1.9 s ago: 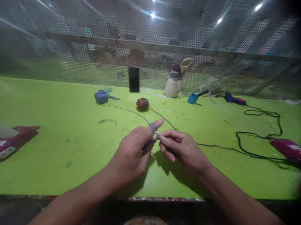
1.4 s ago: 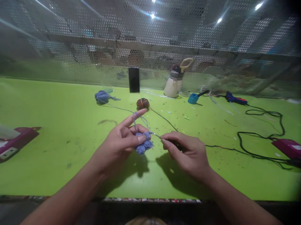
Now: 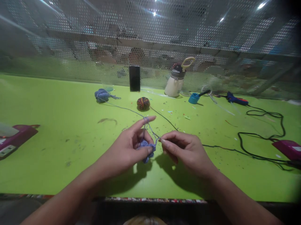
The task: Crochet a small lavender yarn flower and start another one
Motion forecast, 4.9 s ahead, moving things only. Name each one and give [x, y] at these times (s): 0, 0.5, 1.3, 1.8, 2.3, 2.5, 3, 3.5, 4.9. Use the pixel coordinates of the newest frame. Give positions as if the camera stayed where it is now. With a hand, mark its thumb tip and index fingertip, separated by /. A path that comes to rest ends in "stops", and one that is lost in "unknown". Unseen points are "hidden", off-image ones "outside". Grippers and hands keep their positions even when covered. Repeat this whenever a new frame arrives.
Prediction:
lavender crocheted flower: [147, 149] [150, 144] [140, 143] [139, 141] [146, 148] [148, 145] [154, 145] [156, 152] [157, 155]
crochet hook: [160, 139] [162, 141] [161, 139] [162, 141] [157, 142] [161, 140] [165, 136] [172, 147] [166, 156]
left hand: [157, 147]/[154, 118] [153, 148]/[163, 121] [145, 138]/[142, 110] [148, 136]/[146, 113] [151, 147]/[149, 110] [154, 145]/[151, 111] [154, 144]/[148, 113] [157, 150]/[157, 123] [161, 153]/[160, 126]
right hand: [161, 143]/[161, 146] [160, 140]/[159, 144] [164, 142]/[161, 144] [162, 146]/[161, 147] [155, 146]/[150, 138] [159, 142]/[154, 135] [166, 141]/[158, 133] [177, 150]/[162, 149] [188, 160]/[164, 159]

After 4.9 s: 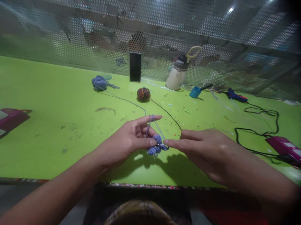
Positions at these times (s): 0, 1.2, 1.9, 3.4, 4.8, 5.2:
left hand: [162, 143]/[161, 117] [160, 139]/[160, 119] [163, 143]/[164, 119] [164, 145]/[165, 121] [163, 143]/[165, 124] [160, 145]/[167, 137]
right hand: [189, 150]/[165, 149] [190, 156]/[166, 148] [198, 156]/[171, 147] [196, 158]/[171, 153] [191, 156]/[168, 148] [189, 158]/[168, 151]

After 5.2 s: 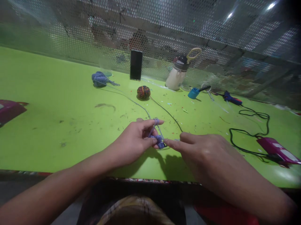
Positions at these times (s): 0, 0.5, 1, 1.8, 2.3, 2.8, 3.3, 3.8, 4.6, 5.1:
lavender crocheted flower: [159, 142] [155, 132] [159, 135] [162, 141] [161, 141] [160, 140] [157, 128] [163, 128] stops
crochet hook: [165, 144] [163, 133] [169, 134] [168, 144] [168, 145] [165, 143] [161, 131] [167, 135] [172, 136] [169, 135]
left hand: [160, 141]/[166, 134] [154, 132]/[161, 115] [163, 136]/[156, 110] [163, 138]/[165, 120] [162, 138]/[165, 121] [162, 138]/[164, 122] [156, 129]/[158, 109] [160, 131]/[153, 102] [164, 130]/[150, 102] [163, 129]/[151, 101]
right hand: [186, 154]/[167, 147] [183, 145]/[162, 135] [182, 142]/[166, 133] [189, 152]/[167, 144] [191, 156]/[170, 147] [189, 156]/[167, 144] [173, 141]/[160, 131] [165, 139]/[163, 133] [171, 139]/[169, 131] [177, 144]/[167, 131]

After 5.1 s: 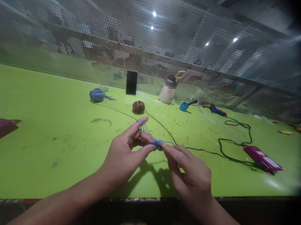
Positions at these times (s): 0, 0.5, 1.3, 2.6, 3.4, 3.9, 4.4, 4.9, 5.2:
lavender crocheted flower: [157, 144] [156, 150] [155, 155] [155, 157] [154, 165] [154, 171] [155, 164] [152, 161] [152, 159]
crochet hook: [163, 149] [164, 151] [165, 156] [165, 159] [167, 167] [166, 171] [171, 168] [168, 166] [166, 166]
left hand: [157, 143]/[146, 117] [156, 144]/[153, 122] [156, 149]/[158, 125] [160, 160]/[156, 122] [161, 173]/[160, 124] [162, 181]/[166, 127] [162, 178]/[163, 125] [164, 178]/[163, 128] [163, 176]/[164, 132]
right hand: [171, 157]/[161, 145] [180, 161]/[165, 152] [185, 167]/[168, 156] [168, 163]/[163, 161] [172, 171]/[166, 171] [169, 173]/[166, 174] [178, 172]/[171, 172] [173, 171]/[167, 172] [169, 171]/[166, 173]

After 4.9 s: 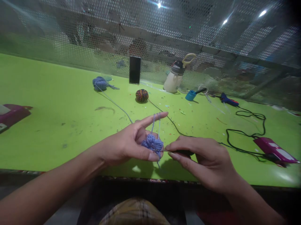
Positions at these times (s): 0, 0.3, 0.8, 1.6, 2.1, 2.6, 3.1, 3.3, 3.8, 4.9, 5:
lavender crocheted flower: [153, 145] [153, 144] [154, 140] [151, 134] [153, 137] [155, 144] [159, 149] [159, 150] [158, 146] [161, 145] [161, 144]
crochet hook: [168, 151] [167, 151] [166, 147] [164, 144] [167, 144] [170, 147] [175, 153] [175, 153] [171, 151] [169, 141] [167, 141]
left hand: [163, 160]/[165, 114] [163, 158]/[167, 119] [163, 151]/[164, 114] [160, 142]/[159, 113] [162, 146]/[161, 118] [163, 154]/[163, 121] [164, 159]/[166, 123] [164, 161]/[168, 123] [167, 156]/[166, 118] [163, 145]/[160, 107] [162, 146]/[159, 106]
right hand: [173, 155]/[167, 156] [169, 155]/[167, 157] [169, 153]/[166, 152] [165, 149]/[162, 149] [172, 149]/[167, 148] [182, 151]/[171, 150] [189, 155]/[175, 154] [188, 154]/[175, 154] [174, 155]/[169, 154] [170, 149]/[168, 138] [169, 150]/[166, 138]

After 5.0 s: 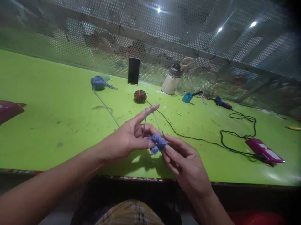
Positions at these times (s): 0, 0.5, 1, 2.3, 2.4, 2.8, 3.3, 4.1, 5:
lavender crocheted flower: [158, 143] [155, 139] [152, 137] [150, 136] [150, 135] [149, 135] [150, 133] [151, 133] [148, 137]
crochet hook: [165, 140] [163, 140] [158, 134] [159, 135] [159, 135] [160, 138] [161, 136] [160, 131] [162, 132]
left hand: [159, 145]/[157, 106] [153, 141]/[169, 116] [156, 140]/[152, 108] [156, 136]/[145, 102] [155, 136]/[142, 102] [156, 134]/[143, 100] [155, 131]/[141, 98] [157, 132]/[152, 106] [154, 138]/[159, 124]
right hand: [166, 149]/[163, 137] [161, 142]/[158, 134] [157, 139]/[156, 130] [160, 140]/[156, 137] [160, 141]/[156, 137] [159, 142]/[156, 140] [162, 141]/[158, 141] [162, 138]/[159, 130] [162, 131]/[158, 129]

